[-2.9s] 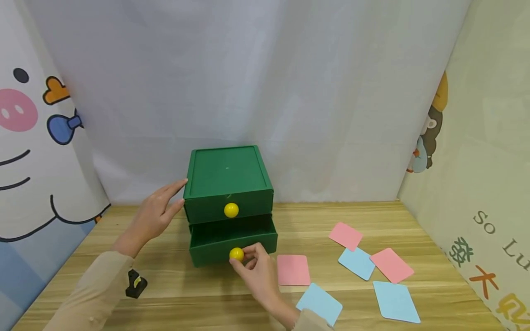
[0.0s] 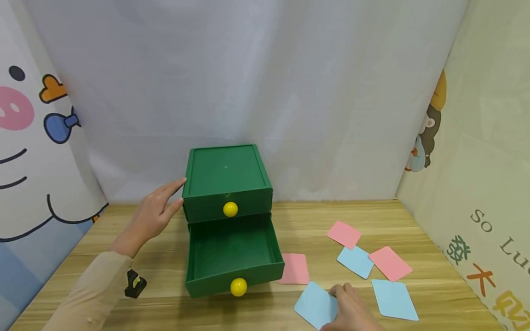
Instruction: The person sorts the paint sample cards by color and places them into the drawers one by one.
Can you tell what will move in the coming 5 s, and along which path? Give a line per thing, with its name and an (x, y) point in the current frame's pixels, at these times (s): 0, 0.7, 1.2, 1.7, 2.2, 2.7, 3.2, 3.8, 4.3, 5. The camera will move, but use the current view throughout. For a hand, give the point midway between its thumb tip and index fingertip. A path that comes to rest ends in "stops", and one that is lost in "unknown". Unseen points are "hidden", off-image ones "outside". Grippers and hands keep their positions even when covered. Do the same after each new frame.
light blue paint sample card: (316, 305) (315, 295) (312, 244) (277, 228) (259, 240) (259, 252) (253, 256) stops
right hand: (318, 305) (321, 273) (319, 229) (288, 214) (267, 221) (263, 233) (265, 231) (314, 221) (351, 245) (347, 255)

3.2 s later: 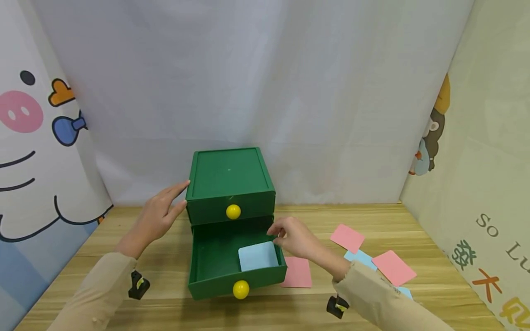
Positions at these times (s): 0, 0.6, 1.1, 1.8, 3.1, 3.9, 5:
light blue paint sample card: (359, 257) (359, 257) (359, 257) (356, 264) (355, 265) (351, 264) (344, 271)
pink paint sample card: (348, 238) (348, 238) (348, 238) (348, 238) (348, 238) (343, 238) (338, 243)
pink paint sample card: (394, 268) (394, 268) (394, 268) (394, 268) (394, 268) hidden (385, 260)
right hand: (268, 234) (317, 224) (355, 249) (350, 259) (347, 259) (340, 258) (332, 265)

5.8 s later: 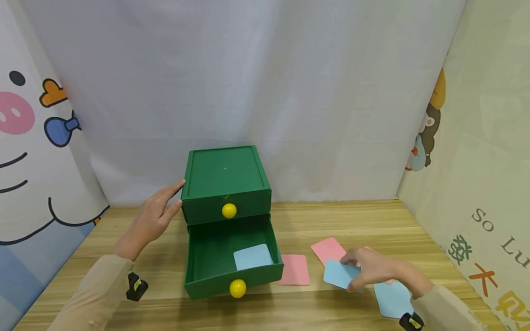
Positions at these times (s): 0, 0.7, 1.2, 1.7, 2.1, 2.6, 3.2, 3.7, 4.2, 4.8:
light blue paint sample card: (342, 275) (323, 249) (284, 234) (246, 246) (236, 249) (230, 258) stops
right hand: (335, 269) (316, 246) (281, 230) (247, 240) (238, 244) (232, 249) (267, 235) (348, 252) (388, 284) (385, 292)

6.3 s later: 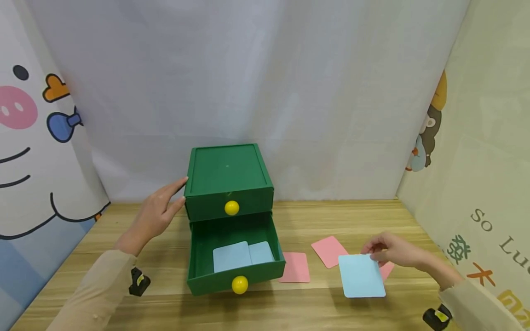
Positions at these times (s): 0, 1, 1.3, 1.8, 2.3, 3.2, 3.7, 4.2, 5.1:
light blue paint sample card: (362, 276) (285, 229) (258, 232) (226, 248) (218, 256) (215, 263) stops
right hand: (357, 252) (286, 206) (262, 209) (236, 225) (227, 236) (233, 228) (254, 238) (245, 280) (239, 276)

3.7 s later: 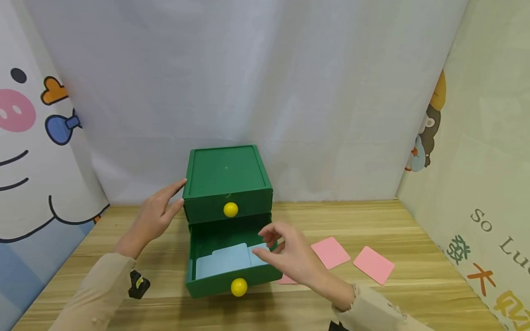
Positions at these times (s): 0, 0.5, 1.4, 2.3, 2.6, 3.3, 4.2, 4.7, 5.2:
green drawer with yellow knob: (235, 274) (235, 274) (235, 272) (233, 245) (231, 239) (230, 230) stops
right hand: (253, 240) (244, 282) (238, 278) (235, 250) (233, 241) (232, 231) (236, 244) (234, 246) (235, 256)

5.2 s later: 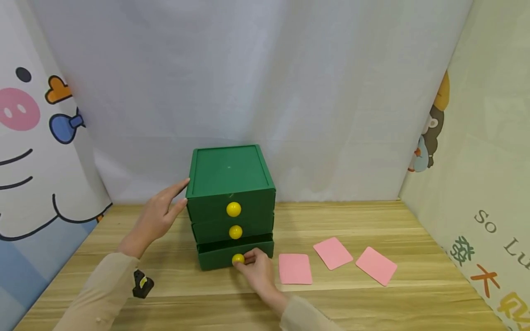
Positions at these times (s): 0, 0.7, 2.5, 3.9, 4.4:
green drawer with yellow knob: (235, 253) (237, 271) (238, 277) stops
pink paint sample card: (296, 268) (296, 268) (294, 269) (302, 262) (300, 244)
right hand: (237, 256) (238, 280) (290, 258) (304, 242) (300, 224)

